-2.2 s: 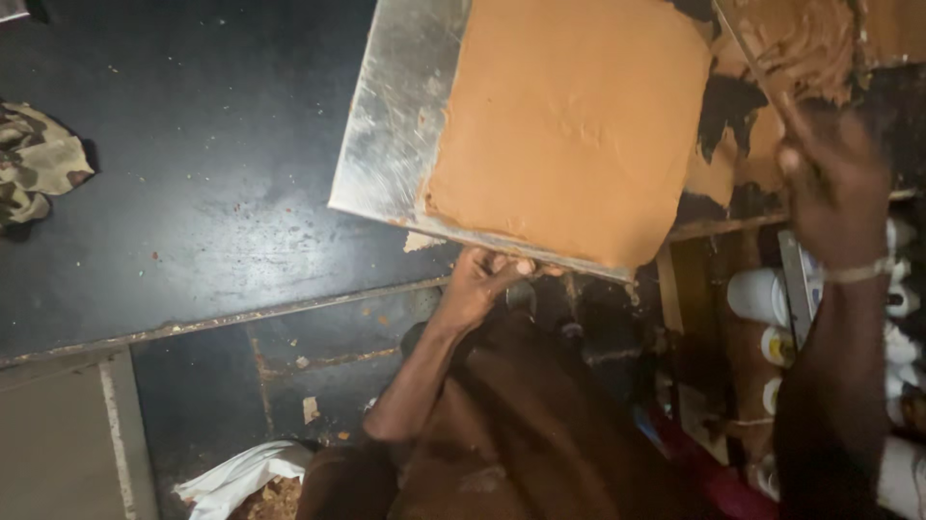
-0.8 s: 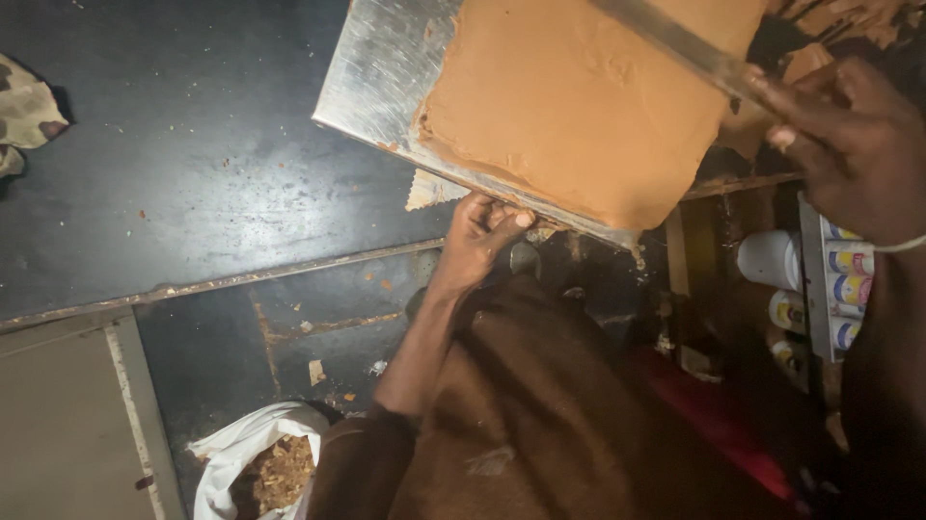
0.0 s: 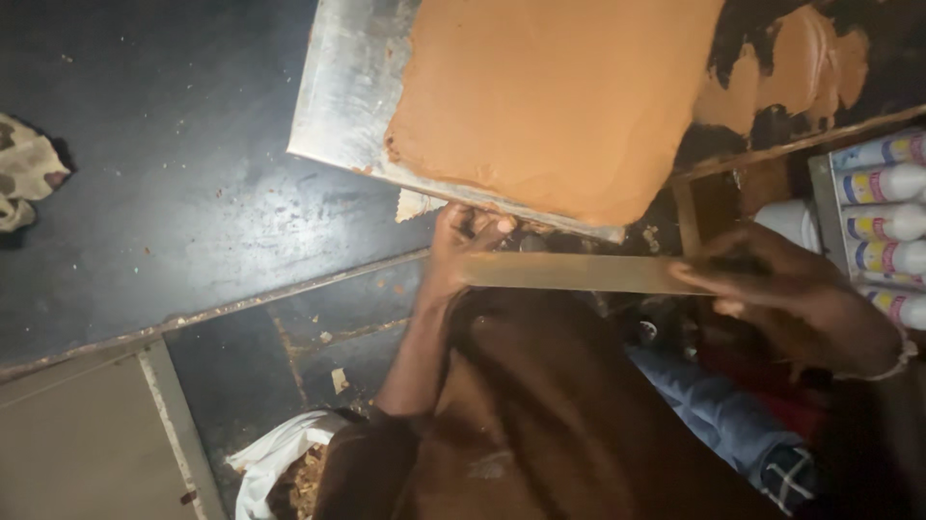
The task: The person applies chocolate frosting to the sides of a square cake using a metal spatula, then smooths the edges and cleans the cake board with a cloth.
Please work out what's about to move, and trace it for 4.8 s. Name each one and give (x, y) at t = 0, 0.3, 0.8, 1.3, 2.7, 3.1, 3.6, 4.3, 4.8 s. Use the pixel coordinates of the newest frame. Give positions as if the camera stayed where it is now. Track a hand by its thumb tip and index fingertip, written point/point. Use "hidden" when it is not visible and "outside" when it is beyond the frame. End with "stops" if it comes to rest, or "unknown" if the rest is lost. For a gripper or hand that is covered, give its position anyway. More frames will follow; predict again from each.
square chocolate-frosted cake on metal board: (528, 75) (512, 76) (499, 70) (495, 87) (499, 62) (483, 41) (428, 49) (438, 41) (437, 51)
long metal spatula with maroon handle: (622, 274) (739, 122) (795, 93) (749, 44) (679, 221) (741, 158) (685, 184) outside outside
left hand: (508, 220)/(500, 208) (494, 228)/(490, 210) (468, 215)/(465, 198) (464, 210)/(462, 193) (470, 212)/(466, 190) (478, 208)/(472, 189) (491, 207)/(493, 195) (513, 197)/(514, 175) (519, 197)/(518, 169)
right hand: (725, 302)/(687, 276) (708, 218)/(714, 170) (802, 186)/(811, 138) (787, 103)/(785, 65) (695, 270)/(686, 237) (741, 193)/(725, 158) (676, 246)/(687, 234) (702, 45)/outside outside

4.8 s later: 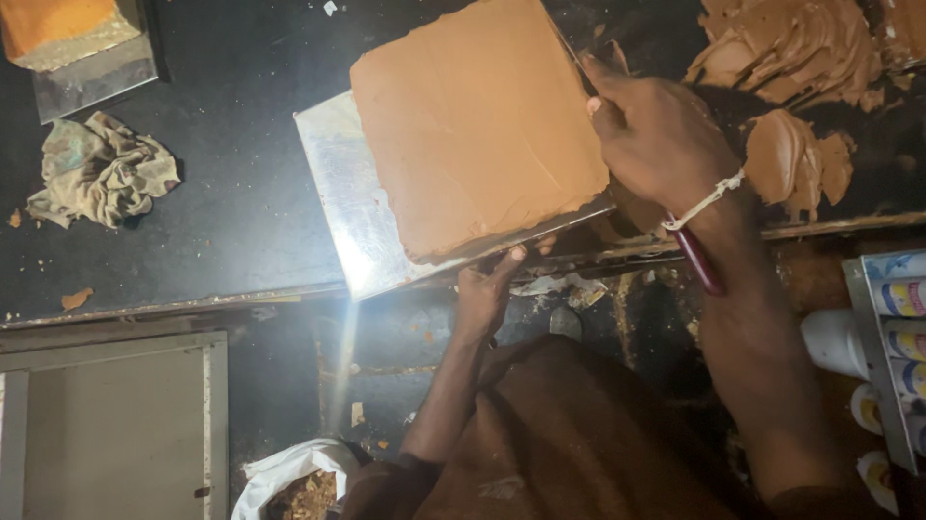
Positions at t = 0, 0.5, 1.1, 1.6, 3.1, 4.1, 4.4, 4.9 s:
square chocolate-frosted cake on metal board: (463, 142) (458, 131) (471, 141) (481, 142) (482, 138) (489, 169) (476, 170) (468, 169)
long metal spatula with maroon handle: (586, 79) (596, 99) (666, 248) (715, 222) (710, 243) (609, 106) (564, 70) (545, 78)
left hand: (521, 251)/(524, 230) (522, 247)/(522, 247) (532, 247)/(528, 232) (518, 256)/(516, 240) (544, 250)/(549, 241) (377, 269)/(426, 240) (387, 267)/(410, 242) (383, 272)/(404, 257)
right hand: (600, 101)/(595, 52) (612, 147)/(609, 96) (693, 327)/(692, 272) (704, 263)/(726, 225) (718, 299)/(716, 263) (613, 130)/(615, 86) (578, 96)/(571, 53) (565, 116)/(558, 71)

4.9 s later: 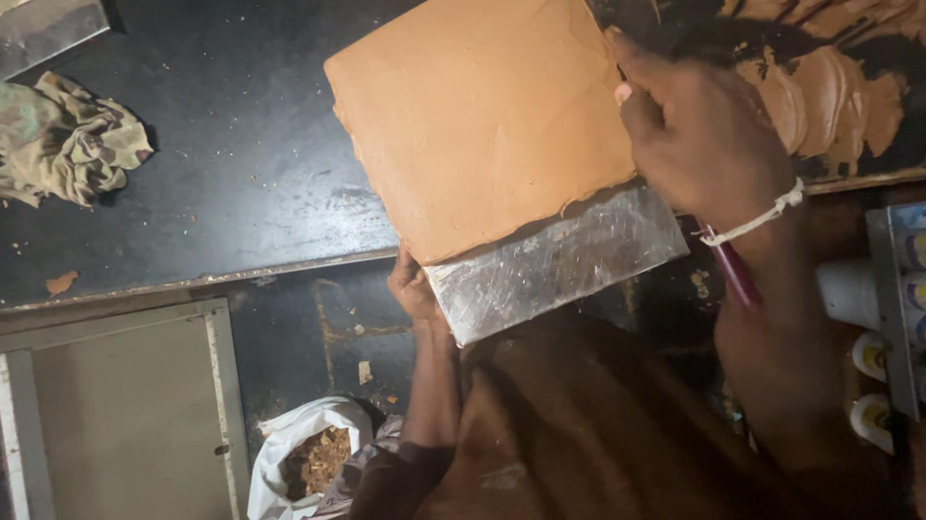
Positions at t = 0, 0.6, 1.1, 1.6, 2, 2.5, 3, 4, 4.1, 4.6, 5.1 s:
square chocolate-frosted cake on metal board: (495, 130) (497, 134) (492, 141) (476, 146) (484, 140) (493, 146) (506, 152) (558, 141) (550, 130) (524, 127) (518, 135)
long metal spatula with maroon handle: (608, 40) (666, 124) (821, 192) (823, 192) (714, 257) (782, 186) (733, 264) (822, 164) (771, 143) (673, 106) (649, 115)
left hand: (403, 247)/(425, 232) (423, 242)/(435, 226) (414, 249)/(439, 224) (399, 255)/(418, 228) (407, 245)/(424, 222) (412, 247)/(431, 221) (431, 254)/(440, 231) (501, 279)/(492, 230) (507, 273)/(503, 243) (501, 266)/(491, 271) (506, 265)/(515, 232)
right hand: (630, 93)/(624, 30) (682, 203)/(688, 139) (798, 274)/(831, 217) (803, 221)/(836, 178) (732, 296)/(727, 254) (778, 267)/(785, 215) (743, 302)/(732, 278) (830, 237)/(833, 179) (788, 215)/(794, 149) (681, 144)/(686, 76) (657, 180)/(661, 109)

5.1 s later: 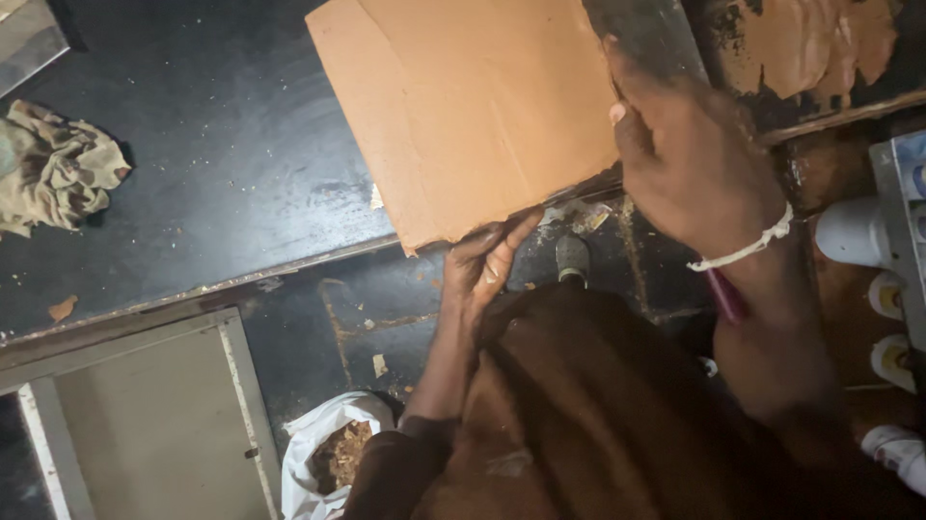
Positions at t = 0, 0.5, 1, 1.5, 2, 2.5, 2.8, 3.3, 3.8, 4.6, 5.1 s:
square chocolate-frosted cake on metal board: (485, 94) (482, 104) (488, 90) (495, 82) (495, 88) (513, 87) (503, 87) (503, 82) (512, 78) (461, 83) (447, 89)
long metal spatula with maroon handle: (605, 43) (629, 123) (811, 149) (720, 161) (693, 163) (778, 84) (741, 141) (690, 227) (800, 128) (600, 37) (579, 58)
left hand: (493, 232)/(497, 196) (492, 239)/(489, 189) (489, 232)/(478, 196) (485, 231)/(472, 189) (476, 237)/(470, 197) (493, 228)/(484, 201) (495, 234)/(489, 195) (462, 219)/(476, 185) (451, 232)/(460, 195) (486, 227)/(488, 207) (492, 226)/(486, 200)
right hand: (623, 113)/(617, 35) (651, 221)/(652, 144) (806, 235)/(825, 178) (743, 237)/(744, 184) (708, 214)/(705, 195) (765, 149)/(800, 130) (740, 221)/(739, 186) (744, 296)/(722, 264) (781, 215)/(799, 154) (594, 91)/(611, 16) (581, 124)/(593, 54)

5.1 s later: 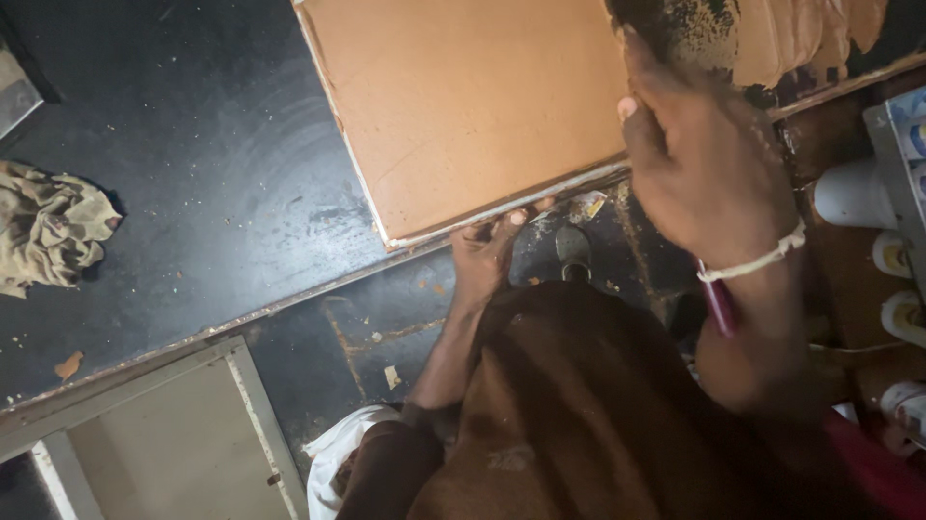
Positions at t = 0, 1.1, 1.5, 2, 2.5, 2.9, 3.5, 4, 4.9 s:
square chocolate-frosted cake on metal board: (463, 79) (499, 65) (494, 54) (489, 46) (485, 61) (496, 59) (477, 58) (465, 62) (457, 83)
long metal spatula with maroon handle: (619, 29) (707, 129) (778, 137) (693, 194) (710, 126) (753, 143) (736, 90) (698, 145) (771, 135)
left hand: (520, 215)/(512, 189) (518, 212)/(519, 198) (503, 207)/(501, 197) (515, 200)/(514, 194) (557, 213)/(558, 192) (479, 212)/(469, 172) (465, 207)/(471, 179) (479, 213)/(483, 173) (443, 207)/(469, 185)
right hand: (627, 98)/(632, 24) (698, 189)/(701, 133) (763, 205)/(795, 144) (712, 241)/(719, 181) (719, 205)/(726, 145) (777, 227)/(770, 179) (770, 187)/(764, 134) (718, 246)/(703, 209) (806, 218)/(792, 168)

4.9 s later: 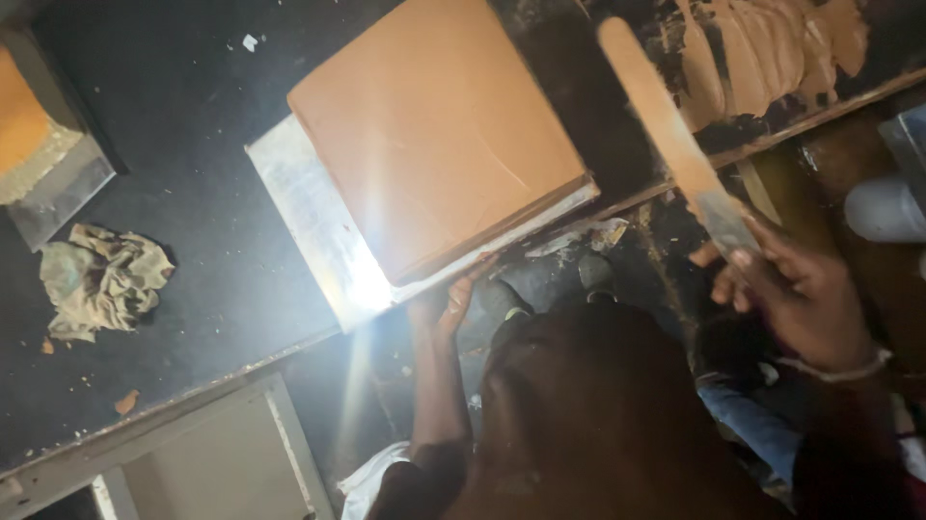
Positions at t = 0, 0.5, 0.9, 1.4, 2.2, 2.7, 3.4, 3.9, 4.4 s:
square chocolate-frosted cake on metal board: (425, 147) (432, 150) (414, 176) (430, 160) (438, 154) (426, 148) (434, 164) (446, 163) (422, 147)
long metal spatula with maroon handle: (697, 181) (679, 204) (640, 187) (645, 274) (760, 190) (606, 164) (617, 340) (702, 211) (738, 229)
left hand: (420, 257)/(446, 235) (433, 255)/(457, 236) (429, 276)/(452, 258) (434, 265)/(459, 250) (425, 272)/(440, 258) (434, 266)/(443, 240) (456, 242)/(479, 235) (430, 248)/(453, 234) (393, 257)/(421, 238)
right hand: (737, 260)/(724, 210) (721, 283)/(709, 231) (689, 261)/(675, 207) (701, 360)/(694, 310) (751, 285)/(739, 256) (666, 238)/(652, 178) (684, 381)/(691, 327) (737, 336)/(733, 287) (745, 313)/(736, 272)

